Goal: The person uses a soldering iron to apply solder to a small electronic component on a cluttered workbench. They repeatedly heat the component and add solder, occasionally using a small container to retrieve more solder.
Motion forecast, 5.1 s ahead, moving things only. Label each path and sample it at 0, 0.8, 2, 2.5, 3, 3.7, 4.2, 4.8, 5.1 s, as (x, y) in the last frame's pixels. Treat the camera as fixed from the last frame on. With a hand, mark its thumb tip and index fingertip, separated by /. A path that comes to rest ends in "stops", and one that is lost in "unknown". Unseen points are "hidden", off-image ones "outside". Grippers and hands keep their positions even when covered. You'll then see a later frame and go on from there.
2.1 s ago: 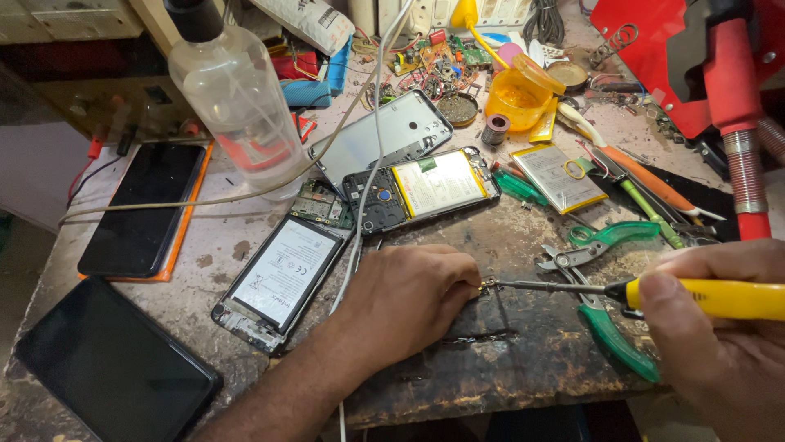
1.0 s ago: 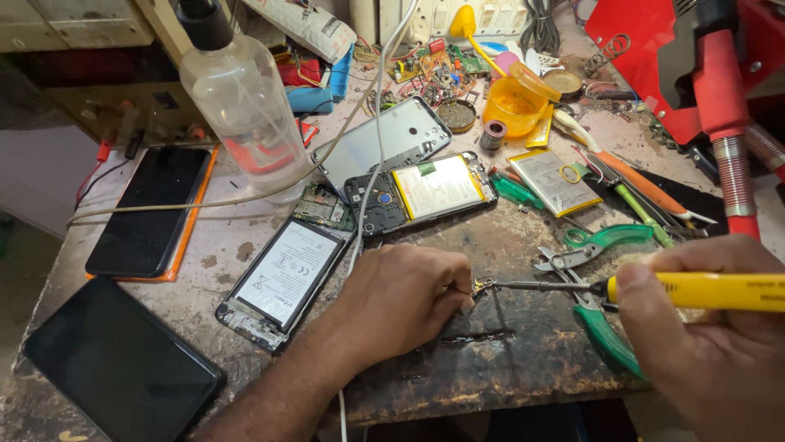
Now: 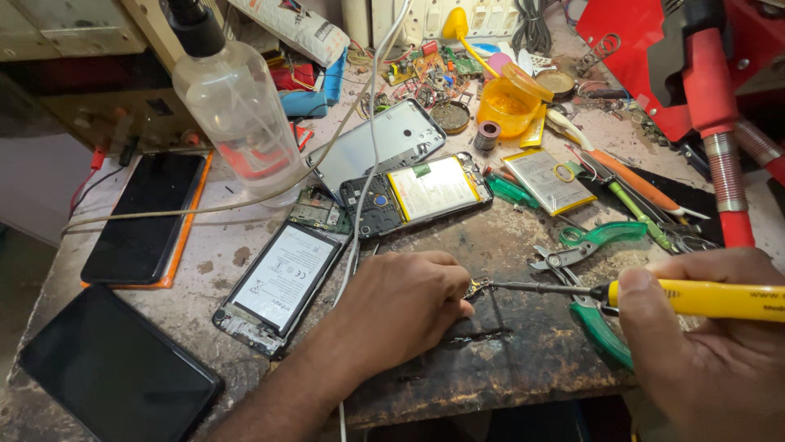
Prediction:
yellow soldering iron: (651, 296) (653, 295) (650, 289) (650, 286) (649, 280) (651, 283) (648, 283) stops
left hand: (474, 315)/(445, 303) (471, 304)/(456, 296) (458, 299)/(456, 294) (456, 298)/(453, 293) (460, 296)/(454, 285) (464, 294)/(459, 286) (462, 295)/(458, 288) stops
right hand: (630, 275)/(654, 278) (629, 275)/(654, 280) (626, 275)/(649, 274) (625, 265)/(650, 267) (624, 262)/(645, 264) (624, 266)/(649, 265) (622, 261)/(648, 261) (616, 267)/(640, 267) (618, 270)/(638, 268)

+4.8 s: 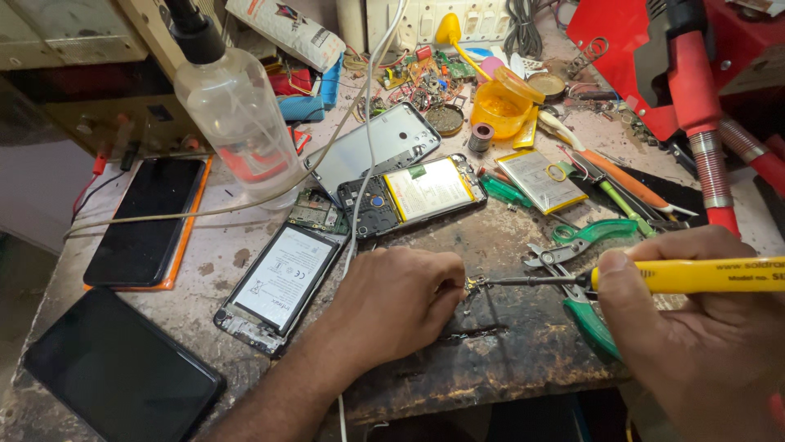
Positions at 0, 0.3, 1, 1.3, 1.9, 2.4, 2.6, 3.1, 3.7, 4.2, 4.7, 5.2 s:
yellow soldering iron: (635, 277) (634, 278) (629, 264) (663, 268) (685, 317) (633, 311) (626, 311) (615, 284) (590, 264) (554, 279) (533, 282) (550, 292)
small black circuit board: (472, 286) (472, 287) (473, 287) (472, 287) (466, 287) (467, 282) (469, 276) (475, 259) (496, 276) (482, 285) (482, 293) (481, 301)
left hand: (457, 297)/(452, 290) (459, 298)/(451, 290) (456, 297)/(451, 288) (458, 296)/(454, 285) (437, 261)/(432, 254) (474, 314)/(443, 290) (463, 280)/(442, 281) (456, 254)/(444, 259) (480, 268)/(459, 279) (471, 280)/(448, 282) (459, 293)/(447, 294) (467, 294)/(450, 287)
right hand: (607, 263)/(631, 263) (610, 266)/(629, 264) (597, 246)/(621, 251) (649, 253)/(664, 255) (668, 311)/(682, 312) (613, 317)/(653, 309) (609, 331)/(637, 323) (567, 303)/(592, 283) (526, 286)/(567, 257) (503, 294)/(529, 262) (502, 297)/(512, 272) (506, 315)/(525, 283)

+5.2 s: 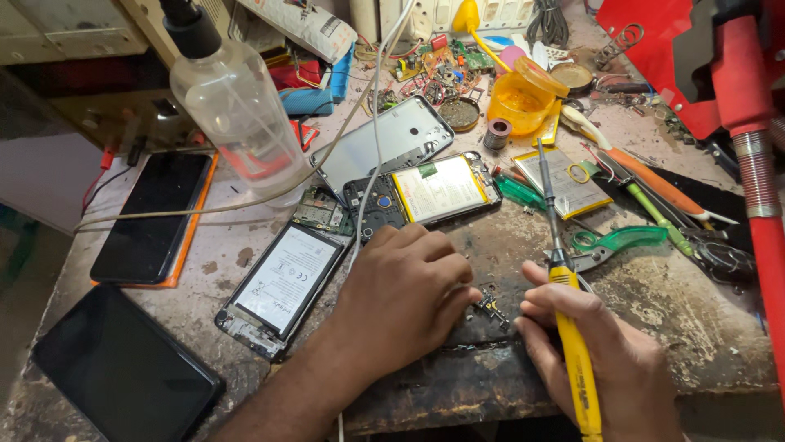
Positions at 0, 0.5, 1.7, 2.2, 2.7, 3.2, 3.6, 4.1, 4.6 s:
yellow soldering iron: (567, 301) (569, 296) (636, 249) outside (644, 54) (684, 42) stops
short thin piece of solder wire: hidden (459, 258) (484, 250) (476, 236) (476, 229) (477, 229) (477, 229) (478, 228) (481, 222)
left hand: (478, 298)/(460, 290) (455, 273)/(447, 250) (468, 253)/(469, 248) (456, 247)/(463, 235) (460, 243)/(463, 231) (468, 240)/(463, 230) (454, 229)/(453, 219) (465, 233)/(466, 222) (471, 230)/(472, 234)
right hand: (519, 320)/(541, 289) (531, 302)/(543, 277) (575, 228)/(595, 186) (726, 7)/(745, 3) (588, 75)/(622, 67) (520, 115)/(527, 95) (530, 115)/(524, 83) (623, 370)/(593, 231) (604, 335)/(598, 229)

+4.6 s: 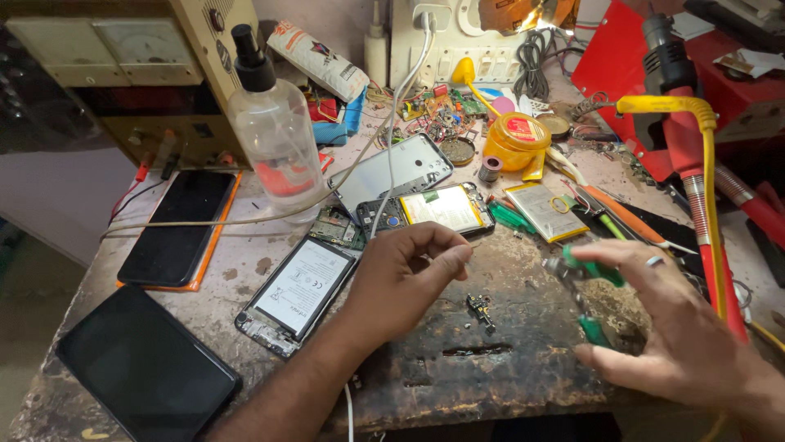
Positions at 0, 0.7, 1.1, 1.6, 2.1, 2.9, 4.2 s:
green-handled wire cutters: (584, 290) (509, 289) (510, 286) (558, 292) (568, 305) stops
small round metal tin: (457, 151) (457, 151) (457, 151) (457, 151) (457, 151) (477, 134) (470, 237)
short thin piece of solder wire: (475, 247) (479, 250) (483, 267) (484, 255) (464, 244) (447, 215) (446, 237)
left hand: (466, 253)/(466, 258) (467, 257)/(471, 253) (473, 274)/(477, 271) (469, 265)/(472, 269) (448, 246)/(443, 251) (433, 227)/(428, 219) (438, 245)/(433, 240)
right hand: (585, 356)/(577, 257) (503, 366)/(516, 256) (504, 362)/(517, 253) (536, 350)/(548, 279) (537, 336)/(567, 251) (474, 160)/(473, 107) (463, 277)/(487, 200)

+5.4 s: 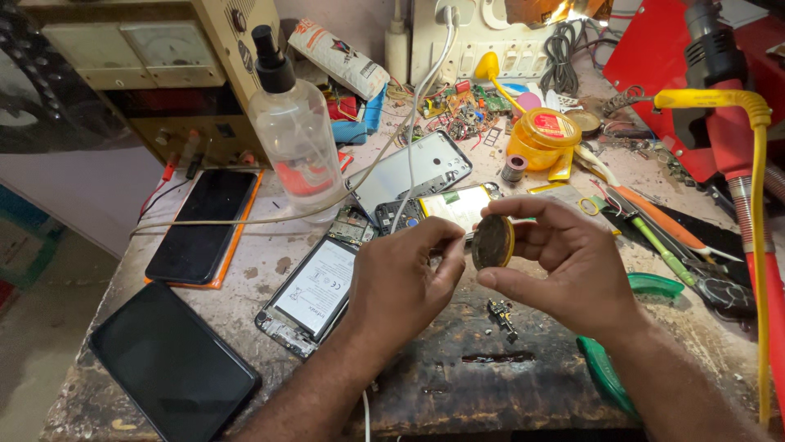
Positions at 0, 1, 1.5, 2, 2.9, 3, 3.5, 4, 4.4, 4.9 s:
yellow soldering iron: (678, 98) (678, 98) (665, 94) (772, 250) (584, 279) (649, 298) (737, 367) (714, 359) (694, 352) (691, 338)
small round metal tin: (493, 243) (486, 156) stops
short thin piece of solder wire: (471, 236) hidden hidden hidden hidden hidden (489, 312) stops
left hand: (462, 247)/(456, 233) (472, 258)/(472, 252) (484, 286)/(483, 280) (482, 318)/(485, 309) (478, 304)/(475, 296) (484, 313)/(481, 305) (464, 309)/(475, 305) (466, 313)/(475, 306) stops
right hand: (488, 279)/(491, 209) (529, 135)/(571, 100) (628, 100)/(661, 91) outside/(745, 266) (539, 315)/(569, 253) (610, 317)/(639, 263) (744, 364)/(747, 347) (716, 348)/(732, 353) (692, 341)/(714, 344) (687, 330)/(701, 337)

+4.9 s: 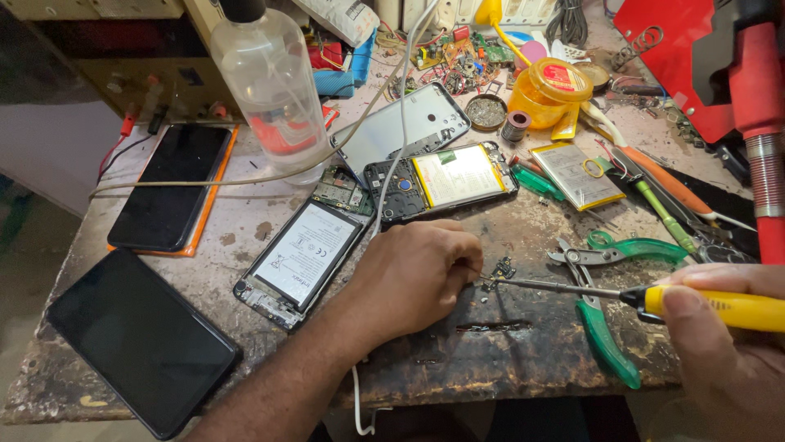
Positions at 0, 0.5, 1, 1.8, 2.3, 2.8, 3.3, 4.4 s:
yellow soldering iron: (687, 303) (673, 280) (673, 276) (668, 269) (667, 266) (664, 264) (660, 264) (716, 275)
right hand: (681, 295)/(694, 302) (662, 263)/(675, 255) (664, 254)/(676, 252) (652, 251)/(669, 249) (652, 252)/(677, 249) (648, 250)/(673, 241) (641, 248)/(664, 239) (720, 262)/(714, 270)

